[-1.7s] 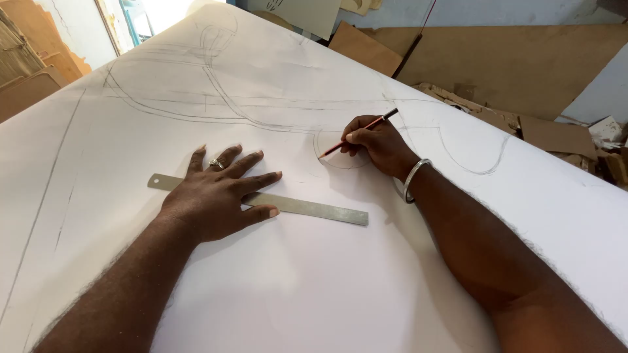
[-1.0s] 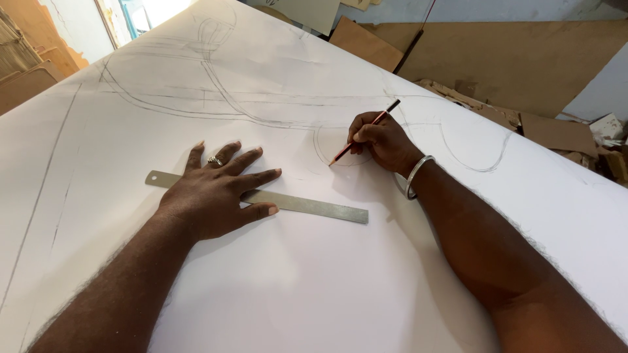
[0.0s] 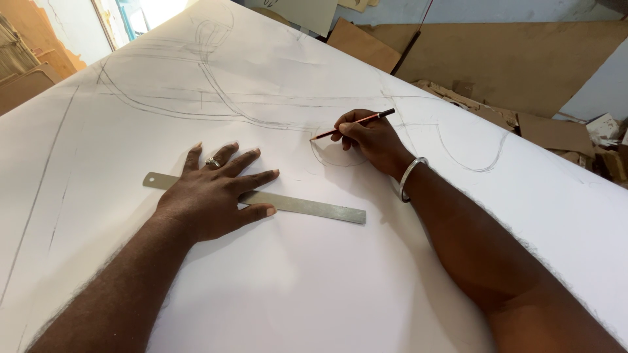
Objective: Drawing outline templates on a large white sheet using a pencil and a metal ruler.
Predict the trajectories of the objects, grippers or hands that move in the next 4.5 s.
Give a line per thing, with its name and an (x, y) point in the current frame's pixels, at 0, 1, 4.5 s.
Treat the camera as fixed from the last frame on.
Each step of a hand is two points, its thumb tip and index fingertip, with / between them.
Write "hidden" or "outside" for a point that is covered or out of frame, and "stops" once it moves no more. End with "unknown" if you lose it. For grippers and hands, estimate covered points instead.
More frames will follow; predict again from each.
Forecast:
left hand: (275, 213)/(275, 174) (274, 213)/(275, 175) (258, 220)/(269, 180)

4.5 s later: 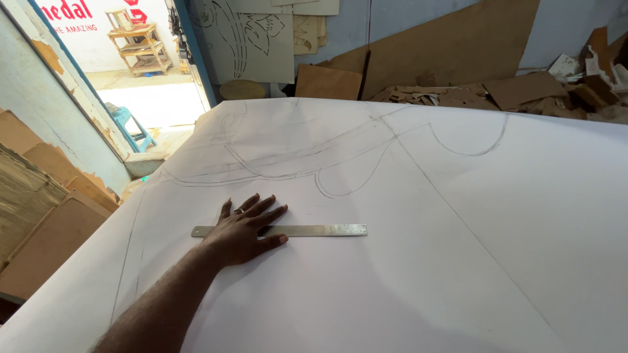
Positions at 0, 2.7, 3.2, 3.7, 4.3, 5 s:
metal ruler: (280, 230) hidden (270, 217) (272, 213) stops

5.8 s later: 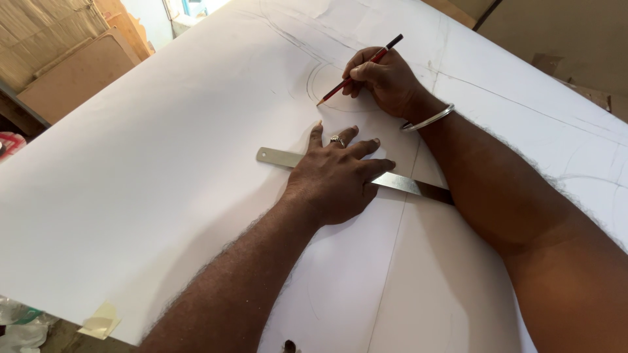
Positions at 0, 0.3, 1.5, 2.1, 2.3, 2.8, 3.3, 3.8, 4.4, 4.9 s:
red pencil with black end: (360, 70) (359, 70) (352, 65) (352, 67) (353, 67) (348, 64) (349, 63) (349, 65) (355, 67) (349, 65)
right hand: (357, 72)/(347, 77) (355, 71)/(346, 76) (346, 66)/(339, 69) (347, 66)/(340, 72) (349, 67)/(341, 73) (342, 64)/(334, 69) (342, 64)/(336, 68) (345, 64)/(337, 70) (352, 68)/(345, 74) (345, 64)/(336, 70)

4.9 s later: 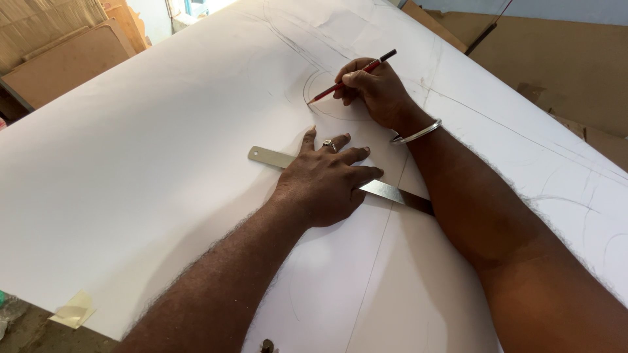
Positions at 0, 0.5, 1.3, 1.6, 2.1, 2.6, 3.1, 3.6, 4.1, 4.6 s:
red pencil with black end: (351, 77) (357, 80) (358, 79) (377, 73) (491, 146) (461, 175) (463, 168) (373, 131) (360, 136) (357, 140)
metal ruler: (343, 178) (343, 179) (343, 179) (347, 182) (353, 187) (347, 186) (338, 181) (358, 185) (356, 185) (353, 185)
left hand: (364, 190)/(377, 173) (365, 190)/(378, 173) (364, 188)/(378, 172) (364, 192)/(378, 173) (358, 195)/(371, 176) (353, 198)/(363, 173) (340, 197)/(359, 168) (354, 190)/(374, 169) (343, 194)/(364, 186) (343, 197)/(366, 181)
right hand: (348, 77)/(339, 81) (356, 80)/(348, 84) (356, 78)/(349, 83) (377, 70)/(369, 72) (478, 144)/(471, 138) (446, 184)/(441, 170) (448, 171)/(447, 161) (373, 118)/(364, 119) (353, 130)/(350, 130) (351, 133)/(347, 133)

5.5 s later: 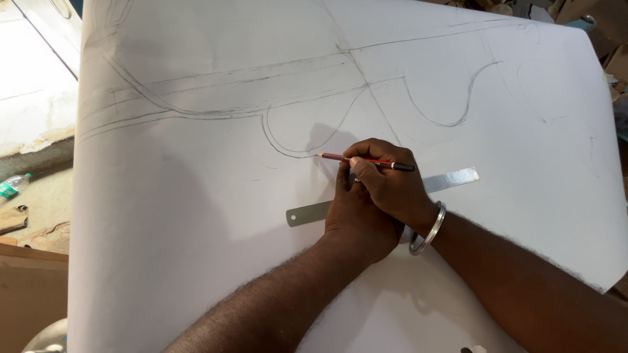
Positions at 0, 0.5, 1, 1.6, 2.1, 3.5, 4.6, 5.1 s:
red pencil with black end: (366, 161) (366, 163) (370, 161) (370, 160) (375, 155) (384, 145) (387, 131) (392, 121)
metal ruler: (385, 195) (386, 196) (383, 196) (381, 197) (379, 199) (376, 204) (365, 205) (365, 205)
left hand: (394, 220)/(391, 186) (397, 221)/(391, 183) (396, 220)/(389, 183) (395, 217)/(387, 179) (394, 211)/(388, 170) (398, 219)/(383, 173) (401, 229)/(380, 172) (400, 232)/(383, 173)
right hand: (357, 162)/(346, 160) (359, 162)/(348, 161) (362, 160)/(351, 157) (364, 157)/(353, 155) (367, 153)/(357, 151) (380, 141)/(368, 140) (383, 128)/(370, 126) (387, 118)/(374, 117)

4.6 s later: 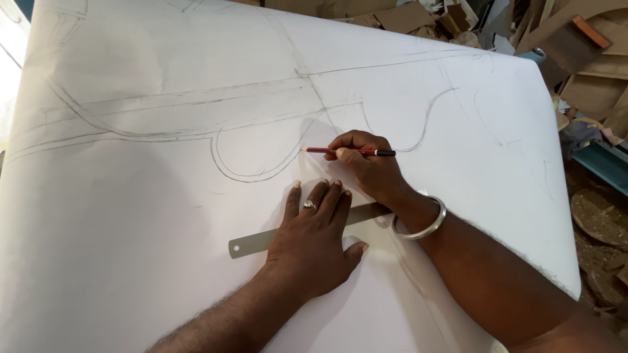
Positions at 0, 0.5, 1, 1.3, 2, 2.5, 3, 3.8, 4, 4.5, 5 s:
red pencil with black end: (348, 152) (352, 143) (356, 136) (354, 138) (365, 124) (366, 123) (369, 120) (381, 118) (374, 120) stops
right hand: (344, 149)/(333, 148) (348, 141)/(337, 140) (351, 134)/(340, 133) (351, 135)/(340, 134) (360, 122)/(350, 121) (361, 121)/(351, 119) (361, 120)/(352, 118) (374, 115)/(365, 113) stops

